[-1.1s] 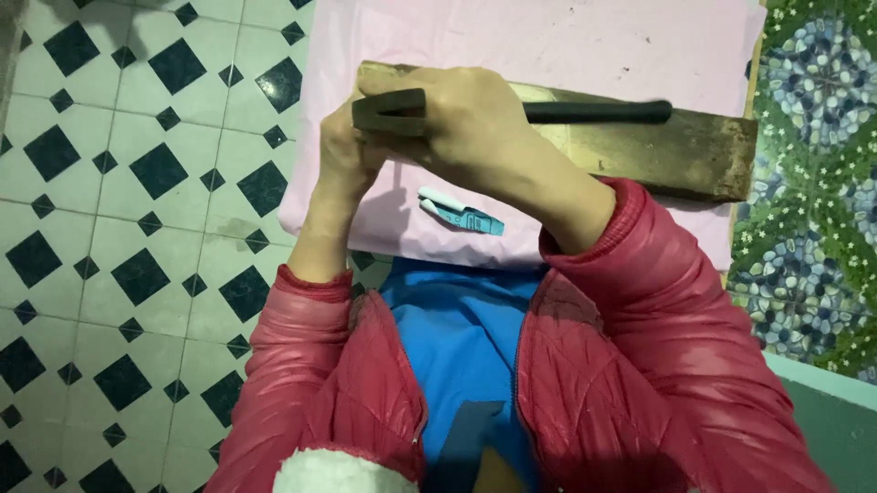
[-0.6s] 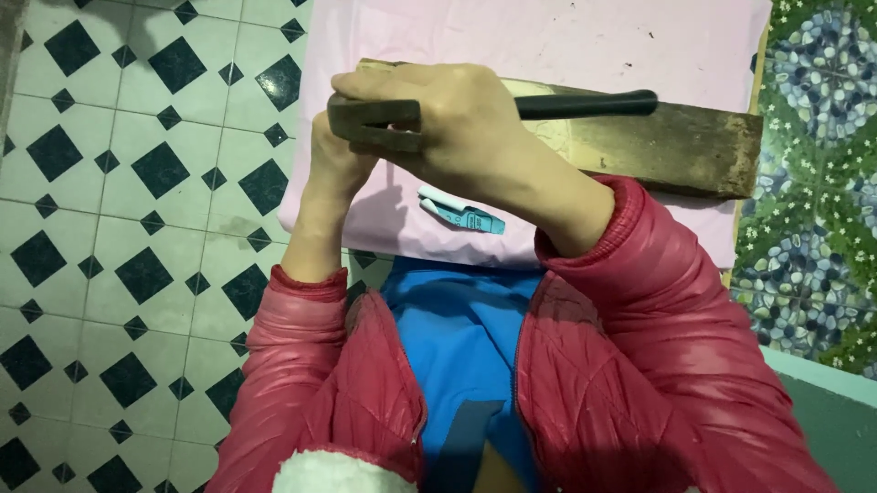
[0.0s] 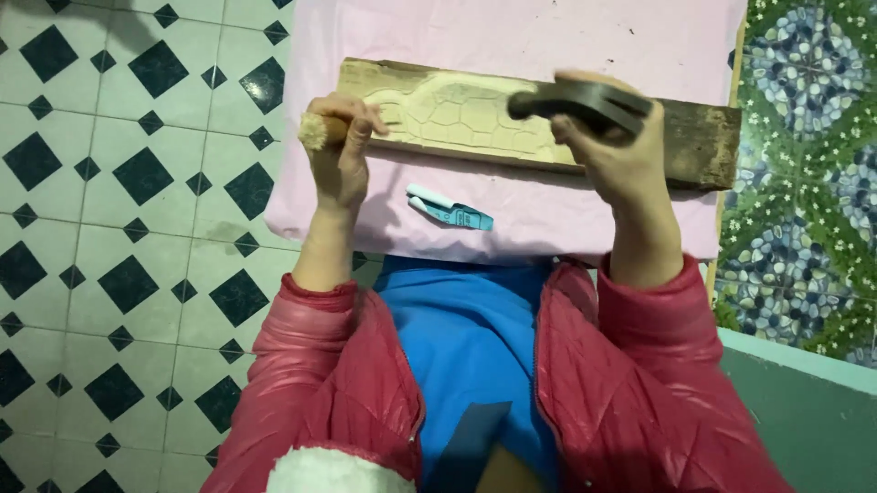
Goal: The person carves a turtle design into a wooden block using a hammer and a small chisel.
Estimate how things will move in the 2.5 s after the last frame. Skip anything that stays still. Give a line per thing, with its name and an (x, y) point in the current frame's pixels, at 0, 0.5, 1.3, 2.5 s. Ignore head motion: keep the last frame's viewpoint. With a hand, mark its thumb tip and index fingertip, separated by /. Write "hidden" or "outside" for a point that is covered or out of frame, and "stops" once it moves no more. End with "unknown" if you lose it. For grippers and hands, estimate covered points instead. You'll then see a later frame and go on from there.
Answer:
claw hammer with black handle: (582, 107) (592, 134) (500, 80) (601, 135)
small wooden-handled chisel: (336, 131) (361, 106) (393, 116) hidden
left hand: (365, 119)/(360, 115) (359, 110)/(374, 99) (406, 116)/(408, 98) (558, 159)/(570, 142)
right hand: (553, 130)/(558, 83) (566, 149)/(569, 119) (429, 113)/(430, 43) (560, 148)/(578, 107)

